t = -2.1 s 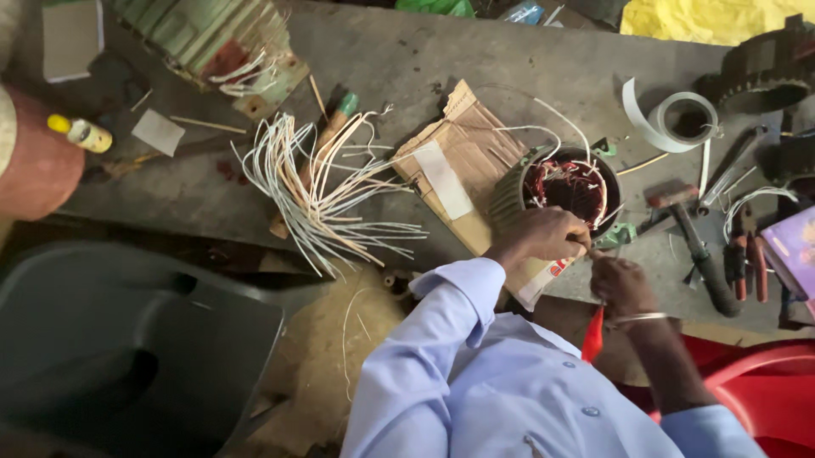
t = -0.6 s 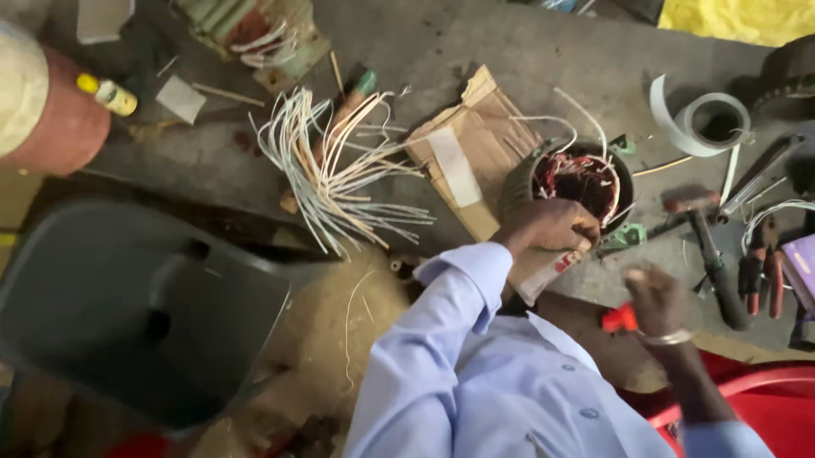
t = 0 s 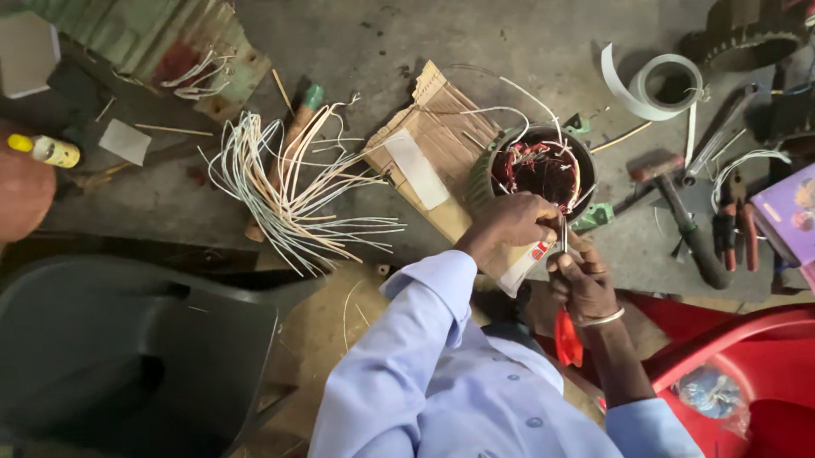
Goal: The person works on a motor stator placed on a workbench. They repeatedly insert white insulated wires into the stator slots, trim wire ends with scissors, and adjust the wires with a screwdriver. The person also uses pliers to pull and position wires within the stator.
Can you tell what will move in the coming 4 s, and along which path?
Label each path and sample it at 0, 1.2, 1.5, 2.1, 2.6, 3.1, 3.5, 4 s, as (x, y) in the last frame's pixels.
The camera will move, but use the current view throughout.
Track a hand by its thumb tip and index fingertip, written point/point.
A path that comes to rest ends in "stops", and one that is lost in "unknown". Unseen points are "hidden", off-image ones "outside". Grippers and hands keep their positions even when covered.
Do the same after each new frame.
red-handled scissors: (565, 303) (549, 309) (656, 317) (675, 221) stops
white stator lead wire: (574, 204) (567, 208) (567, 208) (542, 211) (554, 218) (567, 220) (570, 206) (567, 216)
left hand: (552, 239)/(560, 228) (547, 233)/(550, 232) (544, 230)/(547, 228) (527, 220)/(530, 215) (543, 226)/(542, 221) (550, 234)/(556, 228) (548, 226)/(552, 220) (546, 224)/(544, 220)
right hand: (563, 263)/(564, 238) (564, 259)/(562, 249) (647, 261)/(654, 247) (541, 237)/(549, 211) (555, 223)/(545, 224) (592, 260)/(575, 235) (632, 239)/(627, 227) (603, 228)/(602, 222)

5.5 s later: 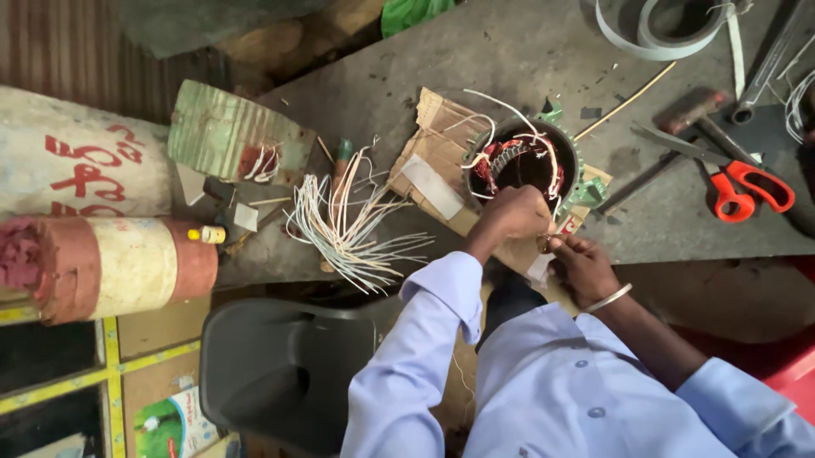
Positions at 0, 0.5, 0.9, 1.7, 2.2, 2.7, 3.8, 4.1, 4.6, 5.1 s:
red-handled pliers: (807, 146) (807, 146) (807, 146) (807, 146) (807, 146) (807, 146) (807, 146) (789, 191) (757, 266) (725, 343)
white stator lead wire: (555, 219) (567, 211) (568, 217) (569, 217) (569, 218) (559, 216) (554, 216) (560, 212) (570, 204) (567, 205)
left hand: (550, 227)/(545, 223) (567, 228)/(551, 224) (564, 231)/(560, 228) (561, 233)/(563, 229) (560, 234)/(562, 231) (550, 234)/(550, 232) (554, 242)/(545, 235) (558, 234)/(555, 229) (563, 229)/(558, 223) (570, 218)/(565, 215)
right hand: (551, 241)/(543, 248) (572, 233)/(562, 239) (570, 237)/(561, 238) (567, 253)/(578, 245) (562, 256)/(576, 250) (653, 241)/(659, 236) (705, 209)/(721, 186) (665, 239)/(676, 217) (638, 283)/(649, 263) (684, 349)/(702, 329)

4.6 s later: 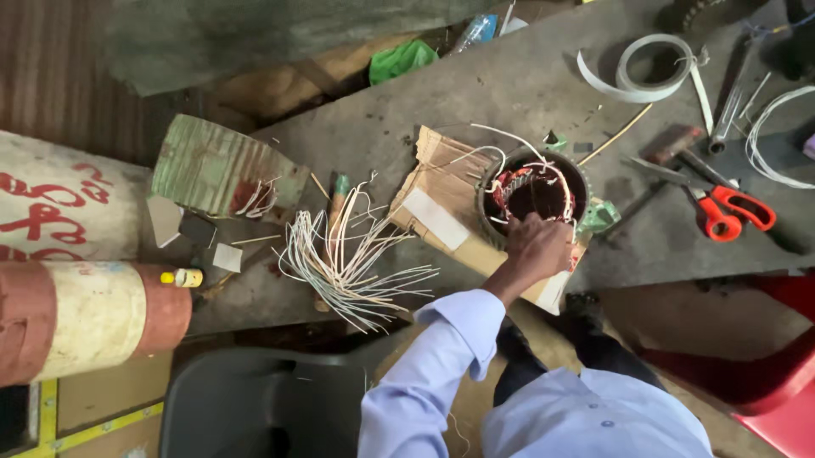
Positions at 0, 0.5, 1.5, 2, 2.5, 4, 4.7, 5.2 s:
red-handled pliers: (767, 279) (748, 354) (604, 336) (619, 312) (600, 348) (598, 345) (594, 286) (582, 278)
white stator lead wire: (573, 230) (571, 231) (555, 240) (560, 238) (560, 237) (566, 242) (559, 230) (560, 226)
left hand: (569, 255)/(563, 249) (576, 243)/(569, 241) (552, 256)/(549, 255) (560, 254)/(554, 255) (561, 254)/(556, 253) (566, 254)/(560, 255) (554, 240)/(554, 243) (542, 243)/(554, 235)
right hand: (644, 305)/(650, 285) (697, 368)/(710, 346) (606, 351)/(580, 334) (595, 349)/(602, 318) (599, 365)/(583, 363) (598, 357)/(582, 344) (570, 325)/(585, 281) (558, 302)/(576, 276)

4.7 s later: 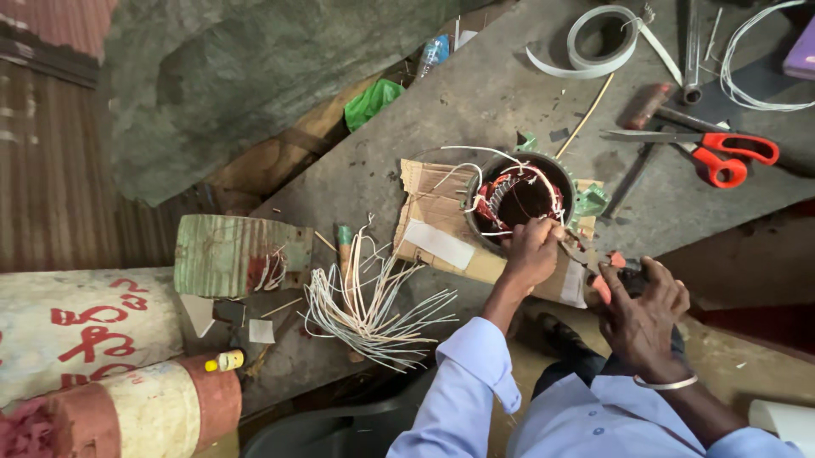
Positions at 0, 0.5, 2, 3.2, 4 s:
red-handled pliers: (605, 272) (591, 266) (631, 287) (623, 293) (628, 320)
left hand: (559, 232)/(561, 234) (549, 238)/(559, 226) (567, 246)/(564, 241) stops
right hand: (602, 313)/(602, 265) (583, 293)/(592, 262) (641, 319)/(646, 299) (635, 334)/(638, 307) (644, 318)/(615, 306)

